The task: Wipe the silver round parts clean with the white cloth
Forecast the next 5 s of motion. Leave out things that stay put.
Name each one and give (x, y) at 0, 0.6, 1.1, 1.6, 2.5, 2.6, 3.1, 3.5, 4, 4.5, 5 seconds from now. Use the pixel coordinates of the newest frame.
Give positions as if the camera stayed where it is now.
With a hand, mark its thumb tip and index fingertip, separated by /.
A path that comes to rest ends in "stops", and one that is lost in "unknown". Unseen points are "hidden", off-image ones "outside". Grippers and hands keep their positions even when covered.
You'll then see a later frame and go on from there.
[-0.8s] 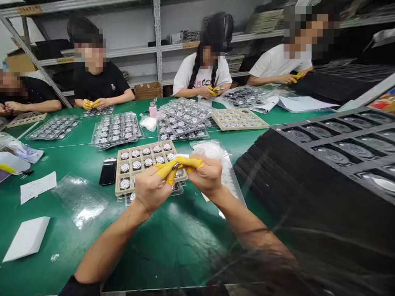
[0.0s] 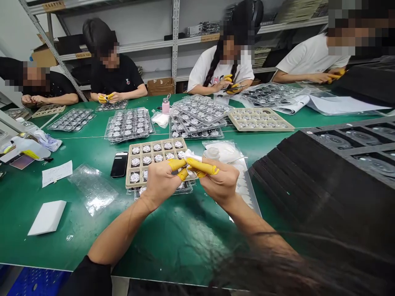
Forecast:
white cloth: (192, 158) (194, 158) (197, 157) (203, 154) (215, 155) (217, 153) (204, 157) (212, 157) (207, 161) (194, 159) (198, 155)
silver round part: (185, 167) (186, 160) (187, 162) (181, 153) (172, 156) (174, 153) (174, 172) (174, 172) (174, 172) hidden hidden
silver round part: hidden hidden hidden hidden hidden (162, 173) (162, 173) (162, 173) (160, 174) (185, 157) (187, 162)
left hand: (185, 168)/(190, 163) (188, 162)/(186, 156) (187, 166)/(189, 161) (189, 158)/(178, 151) (184, 156)/(180, 151) (181, 155)/(177, 150) (173, 170)/(176, 166) (157, 171)/(162, 166) (153, 172)/(160, 172) (192, 165)/(186, 158) (193, 168)/(191, 160)
right hand: (201, 167)/(188, 164) (208, 157)/(196, 153) (204, 164)/(189, 162) (217, 157)/(204, 156) (228, 147)/(218, 142) (224, 143)/(221, 139) (210, 154)/(205, 152) (213, 152)/(213, 151) (210, 155)/(209, 151) (194, 164)/(190, 156) (201, 163)/(193, 162)

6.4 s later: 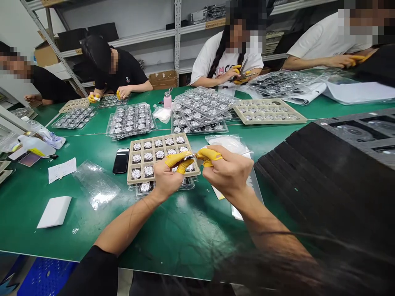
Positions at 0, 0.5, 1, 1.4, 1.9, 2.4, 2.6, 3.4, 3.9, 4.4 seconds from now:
white cloth: (200, 161) (196, 147) (206, 154) (197, 154) (190, 154) (192, 155) (196, 153) (198, 148) (199, 149) (198, 153)
silver round part: (190, 157) (187, 159) (186, 154) (183, 151) (183, 164) (185, 164) (188, 160) (190, 161) (188, 157) (187, 157)
left hand: (191, 161)/(189, 155) (191, 161)/(190, 157) (195, 158)/(188, 152) (192, 155)/(184, 151) (182, 166)/(186, 162) (186, 166)/(189, 159) (186, 163)/(191, 156) (187, 164)/(194, 157) (190, 161)/(190, 154) (193, 164)/(193, 154)
right hand: (211, 160)/(199, 153) (198, 159)/(189, 158) (216, 149)/(207, 146) (201, 158)/(200, 153) (196, 162)/(186, 160) (200, 163)/(189, 159) (204, 160)/(196, 154) (206, 156)/(196, 153) (205, 159)/(199, 153) (197, 156)/(195, 152)

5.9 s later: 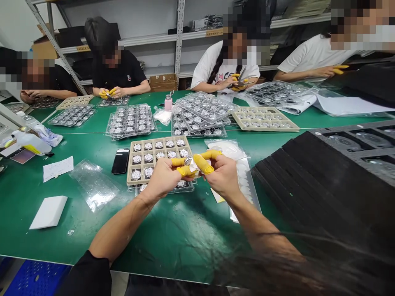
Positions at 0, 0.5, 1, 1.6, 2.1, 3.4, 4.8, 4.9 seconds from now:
white cloth: (194, 167) (194, 168) (211, 149) (197, 165) (196, 167) (196, 166) (208, 162) (214, 167)
silver round part: (188, 162) (189, 165) (183, 157) (188, 161) (188, 162) (187, 161) (163, 172) (163, 172)
left hand: (202, 173)/(197, 172) (206, 177)/(202, 174) (187, 162)/(184, 160) (200, 169)/(194, 170) (203, 171)/(198, 170) (202, 170)/(194, 169) (160, 166)/(161, 162) (156, 165)/(156, 162)
right hand: (191, 163)/(195, 160) (191, 165)/(199, 165) (217, 147)/(217, 142) (191, 165)/(193, 163) (190, 166)/(193, 161) (191, 161)/(193, 164) (213, 154)/(209, 149) (214, 158)/(210, 155)

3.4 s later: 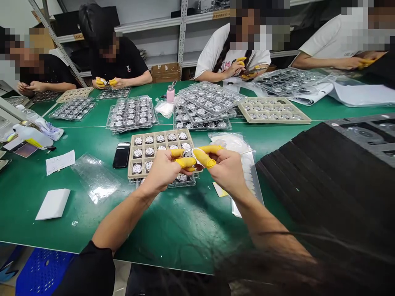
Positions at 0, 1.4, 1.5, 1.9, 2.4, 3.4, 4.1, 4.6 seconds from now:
white cloth: (197, 160) (211, 156) (217, 161) (212, 158) (207, 161) hidden (218, 157) (213, 162)
silver round part: (188, 155) (163, 166) (163, 166) (163, 166) (163, 166) (163, 166) (163, 166) hidden
silver round part: (149, 166) (149, 166) (149, 166) (148, 169) (165, 148) (181, 144) (173, 138) (191, 159)
left hand: (204, 164)/(196, 163) (161, 161)/(162, 156) (157, 159)/(157, 156) (145, 169)/(149, 165) (171, 143)/(177, 138) (191, 148)/(185, 144) (183, 144)/(176, 141) (197, 160)/(193, 151)
right hand: (192, 155)/(194, 158) (215, 148)/(212, 143) (217, 152)/(212, 148) (219, 154)/(213, 149) (210, 152)/(208, 147) unknown

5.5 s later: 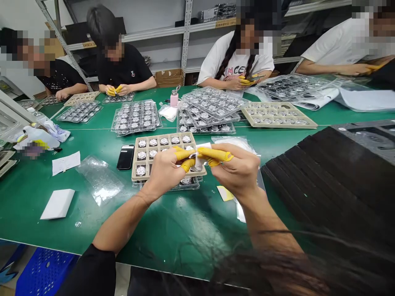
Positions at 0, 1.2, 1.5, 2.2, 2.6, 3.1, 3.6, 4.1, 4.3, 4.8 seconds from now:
white cloth: (202, 154) (197, 156) (201, 153) (205, 153) (201, 148) (200, 159) (200, 147) (199, 150) (198, 154) (194, 160)
silver round part: (193, 155) (187, 160) (191, 154) (188, 150) (188, 150) (192, 155) (187, 147) (190, 152) stops
left hand: (190, 161)/(195, 160) (188, 163)/(195, 157) (194, 158)/(196, 151) (186, 151)/(187, 145) (199, 160)/(195, 149) (185, 158)/(194, 151) (196, 156)/(190, 147) (189, 157)/(192, 148) (191, 158)/(194, 149) (186, 157)/(192, 150)
right hand: (215, 156)/(199, 153) (204, 160)/(195, 157) (208, 152)/(200, 150) (198, 151)/(201, 156) (205, 154)/(198, 150) (214, 159)/(205, 156) (203, 149)/(203, 144) (205, 152)/(198, 150) (202, 152)/(198, 150) (203, 155)/(196, 155)

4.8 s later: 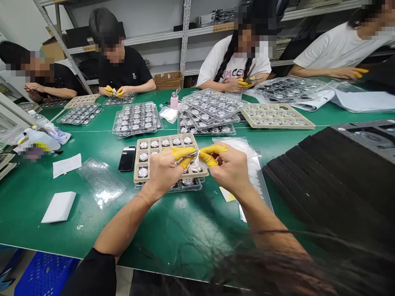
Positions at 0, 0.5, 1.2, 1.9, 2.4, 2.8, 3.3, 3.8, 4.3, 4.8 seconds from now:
white cloth: (197, 161) (200, 152) (203, 148) (211, 156) (206, 154) (197, 149) (203, 152) (207, 159) (208, 146) (214, 148)
silver round part: (192, 155) (191, 151) (191, 150) (193, 156) (187, 148) (188, 159) (192, 159) (198, 156) (188, 146) (174, 138)
left hand: (190, 157)/(195, 151) (193, 156)/(192, 149) (202, 159)/(195, 148) (199, 160)/(197, 156) (200, 155)/(190, 147) (195, 163)/(196, 155) (192, 161)/(197, 152) (199, 160)/(199, 156) (197, 152)/(187, 146) (181, 146)/(175, 140)
right hand: (206, 155)/(199, 156) (208, 149)/(206, 153) (210, 153)/(202, 150) (226, 152)/(214, 146) (217, 154)/(211, 149) (208, 160)/(197, 158) (213, 161)/(202, 159) (210, 158)/(208, 158) (206, 150)/(204, 147) (225, 148)/(217, 146)

